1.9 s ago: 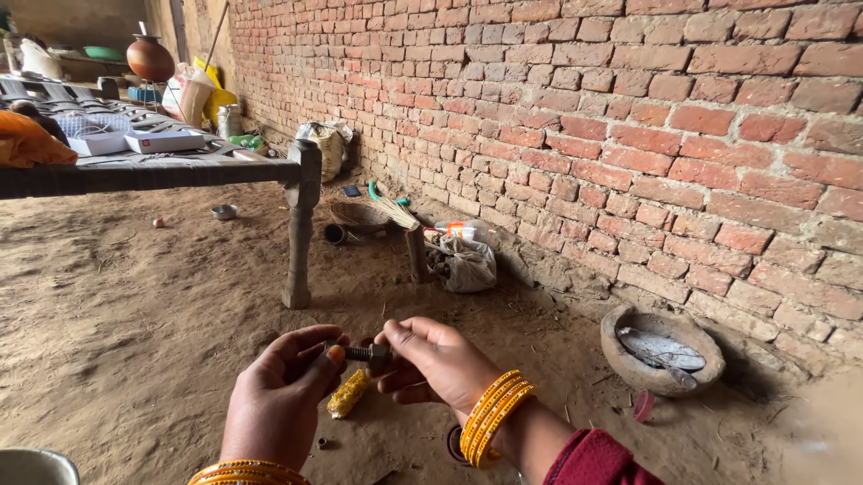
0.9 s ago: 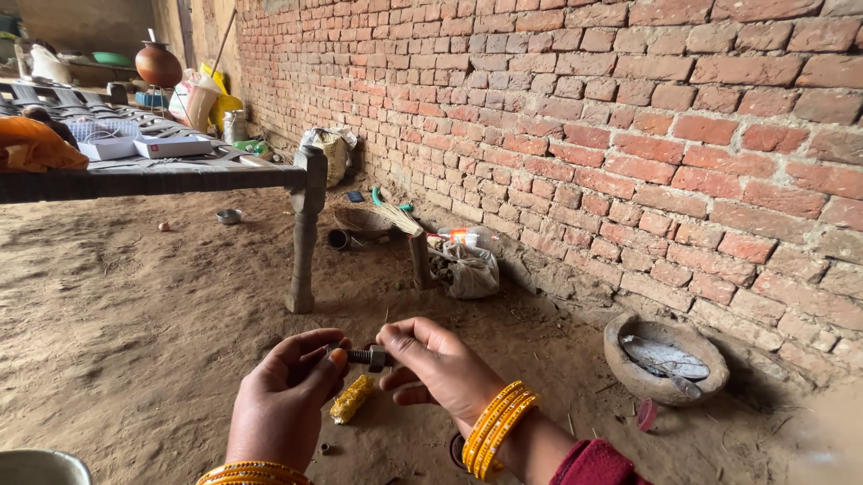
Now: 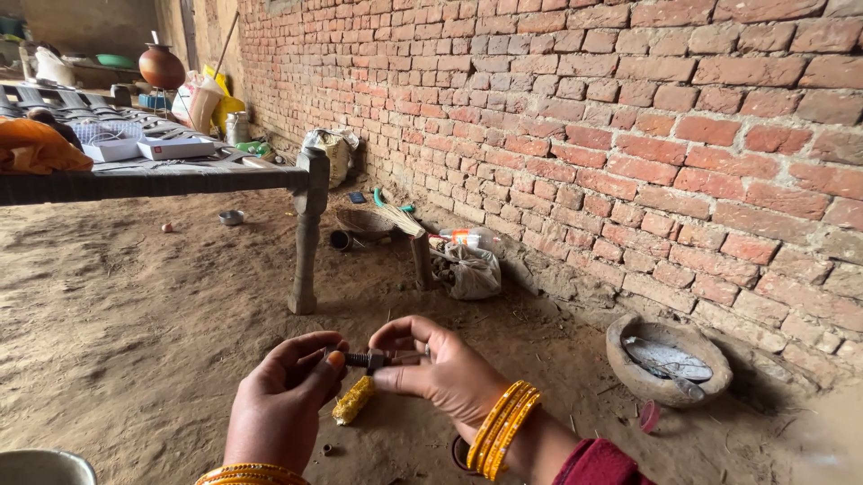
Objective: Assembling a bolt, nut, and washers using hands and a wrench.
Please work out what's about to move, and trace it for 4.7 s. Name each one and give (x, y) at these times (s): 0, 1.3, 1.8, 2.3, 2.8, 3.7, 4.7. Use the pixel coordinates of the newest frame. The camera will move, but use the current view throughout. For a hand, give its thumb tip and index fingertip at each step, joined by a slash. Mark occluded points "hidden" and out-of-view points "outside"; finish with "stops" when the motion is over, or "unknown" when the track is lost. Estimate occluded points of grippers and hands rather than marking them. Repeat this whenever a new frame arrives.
dark threaded bolt: (359, 360) (354, 356) (358, 357) (354, 350) stops
left hand: (335, 349)/(337, 340) (332, 346)/(334, 337) (336, 348)/(339, 338) (328, 343)/(330, 330) (331, 337)/(332, 322) (321, 338)/(326, 325) (329, 343)/(334, 329)
right hand: (374, 374)/(371, 349) (382, 349)/(371, 364) (383, 346)/(369, 367) (390, 335)/(377, 355) (388, 329)/(367, 362) (384, 360)/(385, 333) (373, 365)/(374, 347)

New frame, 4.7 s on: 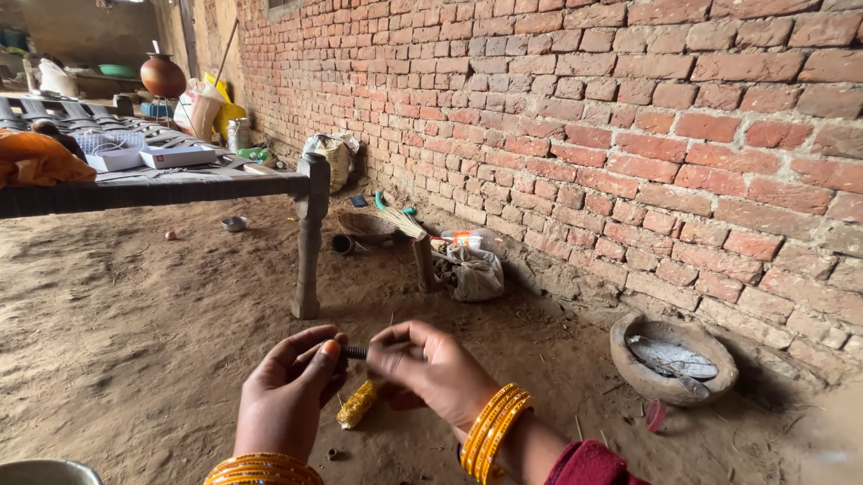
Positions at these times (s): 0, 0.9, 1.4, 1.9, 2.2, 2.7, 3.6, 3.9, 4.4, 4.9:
right hand: (373, 368)/(374, 350) (379, 375)/(380, 355) (393, 327)/(385, 376) (370, 360)/(379, 374) (366, 360)/(377, 378) (354, 376)/(371, 361) (361, 360)/(373, 361) (356, 373)/(373, 355) (371, 353)/(369, 379) (358, 369)/(375, 358)

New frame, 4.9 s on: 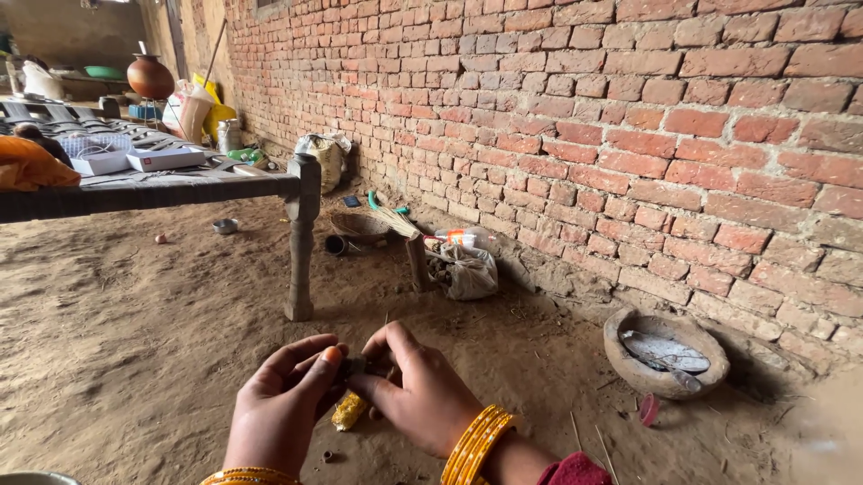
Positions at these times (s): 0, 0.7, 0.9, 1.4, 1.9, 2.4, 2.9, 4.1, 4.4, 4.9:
dark threaded bolt: (349, 366) (350, 369) (347, 368) (357, 365) (356, 363) (344, 367) (347, 371) (353, 372) (380, 369) (360, 377)
right hand: (352, 370)/(369, 359) (340, 379)/(369, 351) (372, 341)/(361, 372) (338, 377)/(367, 344) (347, 364)/(365, 352) (362, 363)/(371, 371) (356, 359)/(367, 365) (360, 372)/(362, 368) (356, 380)/(358, 357) (361, 363)/(363, 357)

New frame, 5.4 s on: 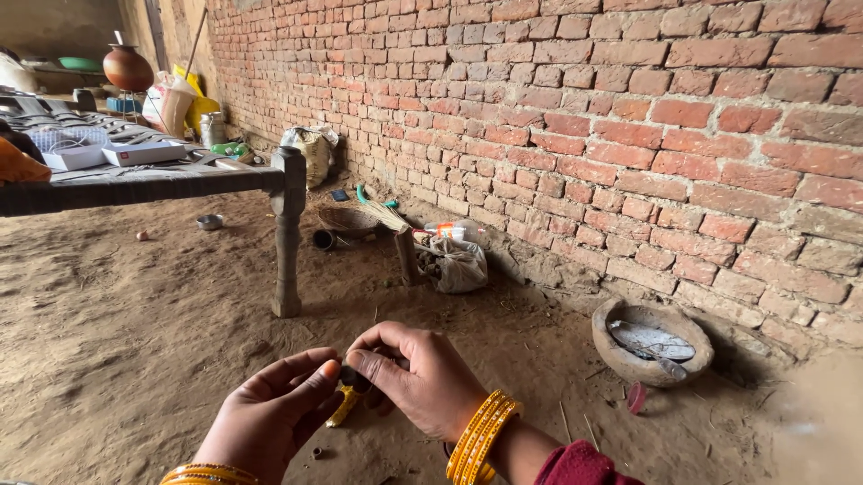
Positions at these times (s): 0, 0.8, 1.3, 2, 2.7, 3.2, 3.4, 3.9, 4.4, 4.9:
dark threaded bolt: (353, 375) (368, 358) (349, 360) (352, 365) (368, 362) (369, 366) (366, 364) (257, 337) (222, 361) (192, 381)
dark hex nut: (349, 376) (347, 367) (345, 362) (342, 369) (342, 366) (344, 367) (341, 364) (244, 338) hidden hidden
left hand: (322, 368)/(329, 357) (319, 366)/(322, 354) (320, 358)/(326, 346) (317, 359)/(325, 349) (317, 360)/(324, 351) (318, 360)/(327, 356) (318, 359)/(325, 353) (229, 319)/(232, 309) outside (168, 368)/(183, 364)
right hand: (351, 359)/(353, 365) (351, 356)/(366, 330) (352, 351)/(356, 358) (350, 352)/(358, 363) (343, 378)/(358, 352) (344, 379)/(349, 359) (342, 379)/(347, 362) (241, 356)/(234, 324) outside/(4, 406) (161, 442)/(151, 386)

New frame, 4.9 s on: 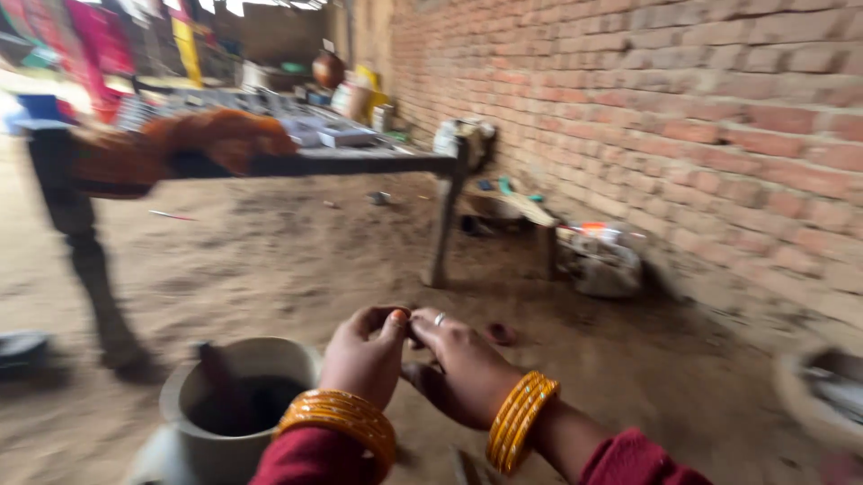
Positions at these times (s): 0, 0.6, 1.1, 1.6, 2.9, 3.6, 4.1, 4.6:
dark threaded bolt: (409, 327) (533, 421) hidden hidden hidden hidden hidden hidden
grey metal socket: hidden hidden outside outside outside (439, 370) (385, 301) (347, 319)
left hand: (396, 312)/(401, 312) (542, 473)/(528, 418) outside/(480, 472) outside outside (424, 380)/(423, 361) (386, 315)/(376, 275) (345, 319)/(329, 287)
right hand: (401, 368)/(394, 322) (560, 456)/(539, 417) outside/(493, 474) outside outside (422, 377)/(427, 360) (377, 321)/(375, 285) (354, 326)/(341, 300)

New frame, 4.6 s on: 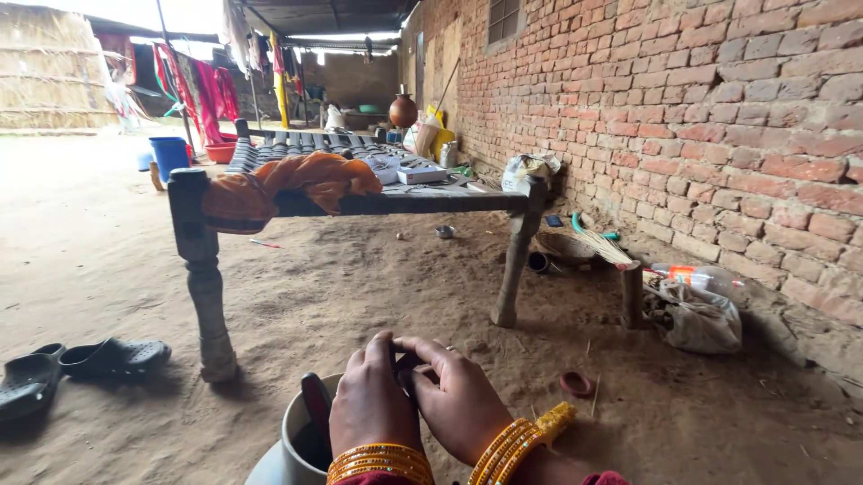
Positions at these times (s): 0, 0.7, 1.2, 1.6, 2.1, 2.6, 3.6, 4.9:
grey metal socket: (405, 365) (452, 375) (566, 462) outside outside hidden hidden hidden
left hand: (401, 363)/(385, 324) (445, 376)/(423, 339) (564, 438)/(525, 371) outside outside outside outside (565, 414)/(554, 387)
right hand: (410, 372)/(397, 341) (446, 375)/(432, 347) (557, 424)/(546, 393) outside outside outside outside (551, 393)/(563, 371)

